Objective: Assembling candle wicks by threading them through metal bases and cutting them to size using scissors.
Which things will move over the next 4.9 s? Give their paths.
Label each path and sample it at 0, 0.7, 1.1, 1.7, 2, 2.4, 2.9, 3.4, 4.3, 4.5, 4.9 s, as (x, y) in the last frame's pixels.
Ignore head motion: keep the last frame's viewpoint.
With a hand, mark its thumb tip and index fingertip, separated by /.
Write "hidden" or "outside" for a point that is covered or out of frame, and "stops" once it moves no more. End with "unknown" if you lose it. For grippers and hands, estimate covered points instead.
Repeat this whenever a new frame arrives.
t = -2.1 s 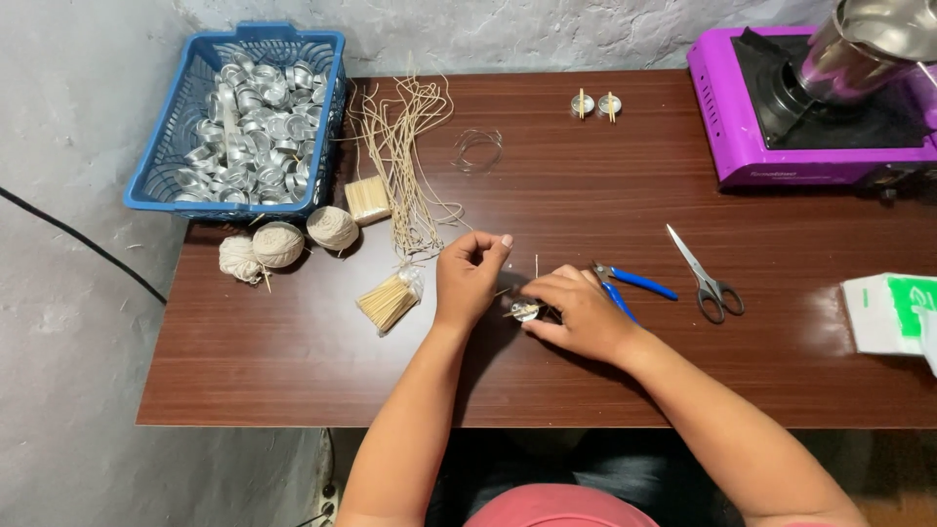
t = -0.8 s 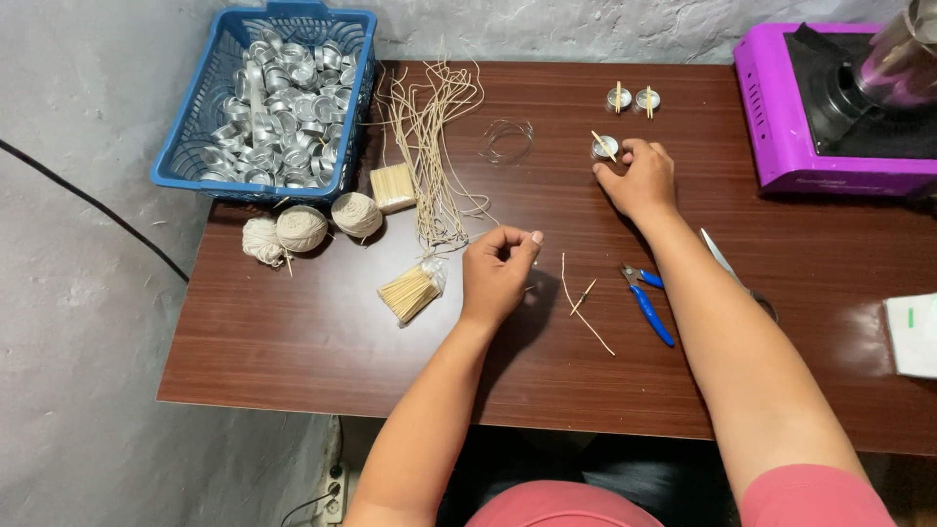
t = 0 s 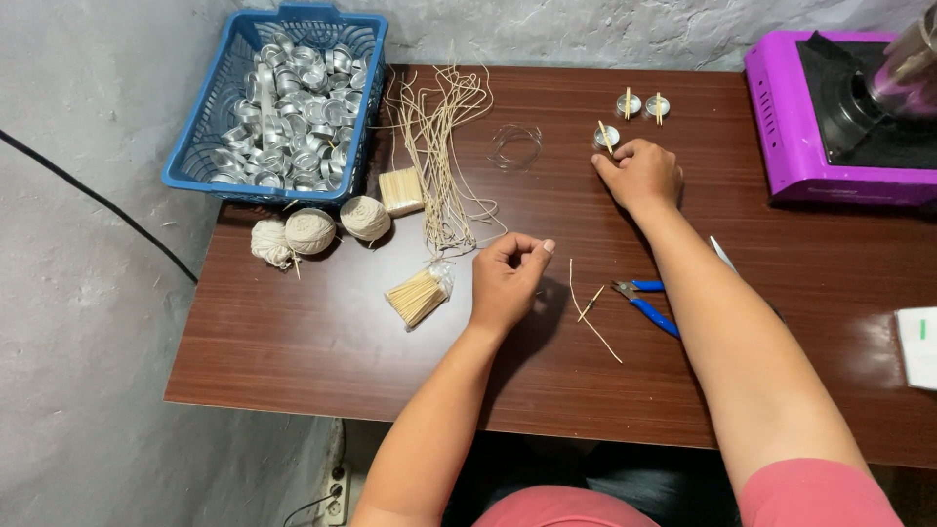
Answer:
metal tealight cup with wick and sticks: (606, 138) (605, 131) (604, 123) (604, 122) (604, 122) (604, 122) (607, 121) (608, 120) (594, 109) stops
left hand: (548, 245)/(544, 250) (548, 245)/(545, 251) (554, 247)/(550, 253) (551, 247)/(547, 252) (572, 235)/(558, 218) (585, 149)/(580, 105) (602, 139)/(586, 79) (606, 134)/(589, 78) (599, 124)/(575, 69) (600, 127)/(595, 61) (596, 127)/(613, 56)
right hand: (598, 161)/(614, 159) (604, 140)/(608, 147) (603, 131)/(606, 139) (606, 149)/(614, 150) (629, 223)/(624, 220) (586, 322)/(590, 322) (588, 319)/(595, 316) (585, 319)/(594, 316) stops

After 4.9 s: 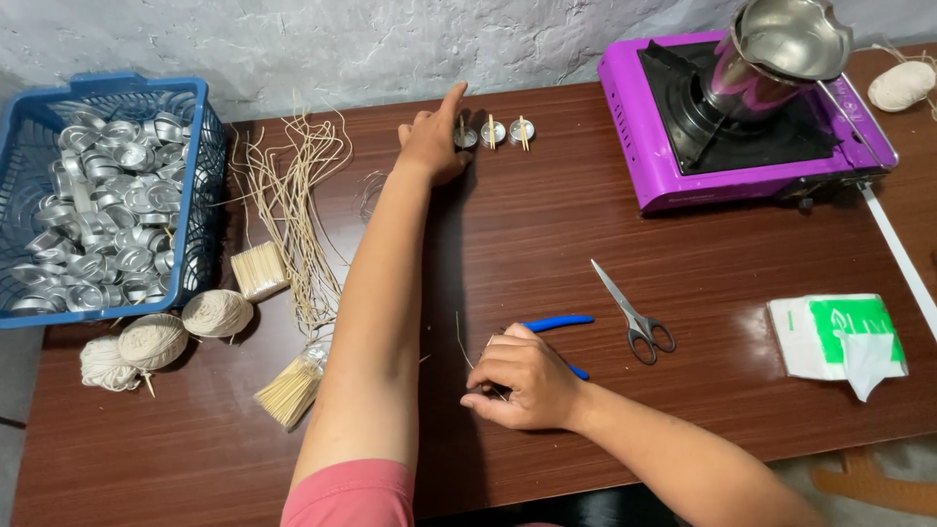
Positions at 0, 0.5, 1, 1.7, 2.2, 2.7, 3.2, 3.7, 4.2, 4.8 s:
left hand: (464, 160)/(464, 85) (468, 161)/(464, 85) (466, 161)/(459, 82) (470, 164)/(458, 84) (469, 164)/(457, 83) (472, 164)/(455, 81) (474, 167)/(450, 75) (385, 302)/(360, 318) (125, 266)/(101, 260) (140, 248)/(142, 241)
right hand: (461, 397)/(477, 390) (461, 397)/(477, 392) (461, 397)/(477, 392) (461, 403)/(476, 396) (462, 404)/(478, 399) (461, 403)/(478, 398) (464, 400)/(481, 396) (465, 379)/(479, 383) (483, 346)/(489, 348) (483, 345)/(490, 351)

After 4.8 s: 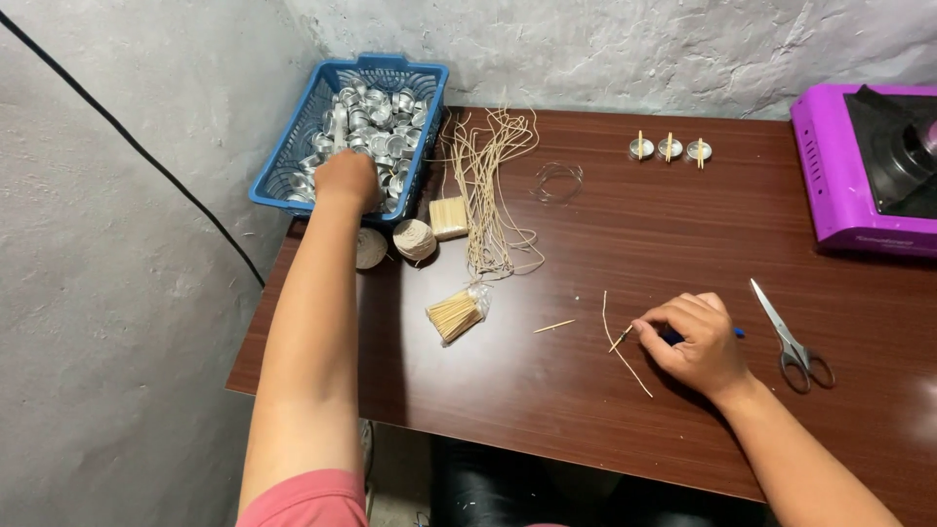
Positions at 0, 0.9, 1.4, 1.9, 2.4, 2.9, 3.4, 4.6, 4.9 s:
plastic bag of toothpicks: (457, 313) (457, 313) (457, 313) (457, 313) (461, 313) (483, 335) stops
wooden toothpick: (553, 325) (552, 330) (551, 333) (441, 302) (450, 302) hidden hidden hidden hidden
left hand: (368, 184)/(367, 181) (573, 330)/(579, 285) (535, 336)/(528, 337) (431, 306)/(434, 306) (469, 330)/(450, 304) (487, 351)/(459, 334) (488, 353)/(459, 336) (489, 355)/(461, 338) (486, 348)/(454, 333)
right hand: (636, 319)/(642, 326) (672, 302)/(678, 311) (664, 311)/(670, 319) (661, 312)/(669, 320) (651, 314)/(659, 321) (520, 330)/(511, 329) (514, 333)/(503, 329) (508, 338)/(502, 339) (518, 320)/(515, 320)

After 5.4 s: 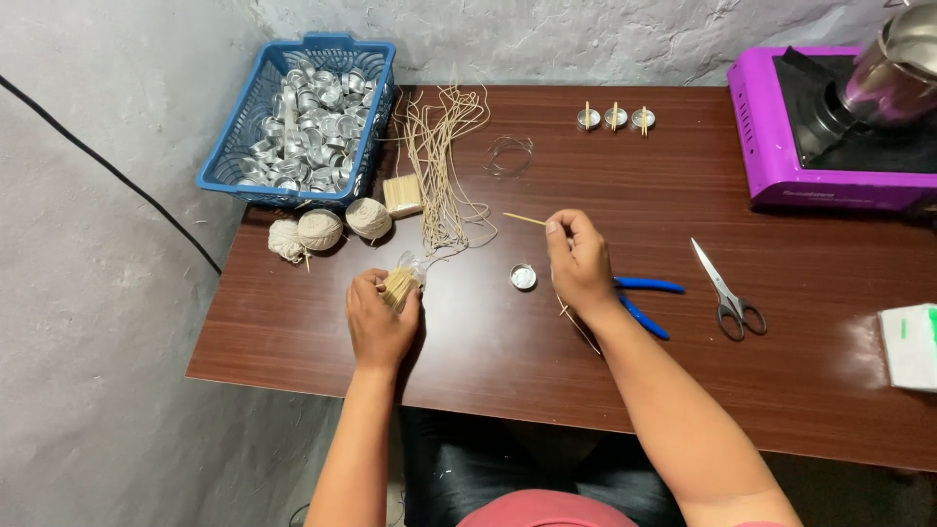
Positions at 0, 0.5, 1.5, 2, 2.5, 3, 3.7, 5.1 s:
wooden toothpick: hidden hidden (519, 254) (507, 244) (511, 248) (507, 246) (513, 255) (560, 295)
wooden toothpick: (526, 220) (531, 227) (522, 254) (507, 243) (511, 246) (507, 244) (514, 255) (563, 293)
short piece of wick string: (568, 315) (568, 315) (568, 315) (568, 315) (556, 303) (555, 299) (520, 263) (568, 275)
left hand: (414, 294)/(382, 291) (484, 248)/(506, 257) (528, 263)/(534, 278) (516, 253)/(519, 241) (521, 257)/(521, 249) (516, 256)/(517, 248) (522, 263)/(527, 262) (560, 316)/(561, 297)
right hand: (555, 227)/(548, 228) (549, 237)/(543, 239) (530, 273)/(526, 279) (582, 267)/(573, 256) (587, 349)/(593, 335) (607, 334)/(609, 336) (563, 293)/(559, 296) (581, 286)/(574, 281)

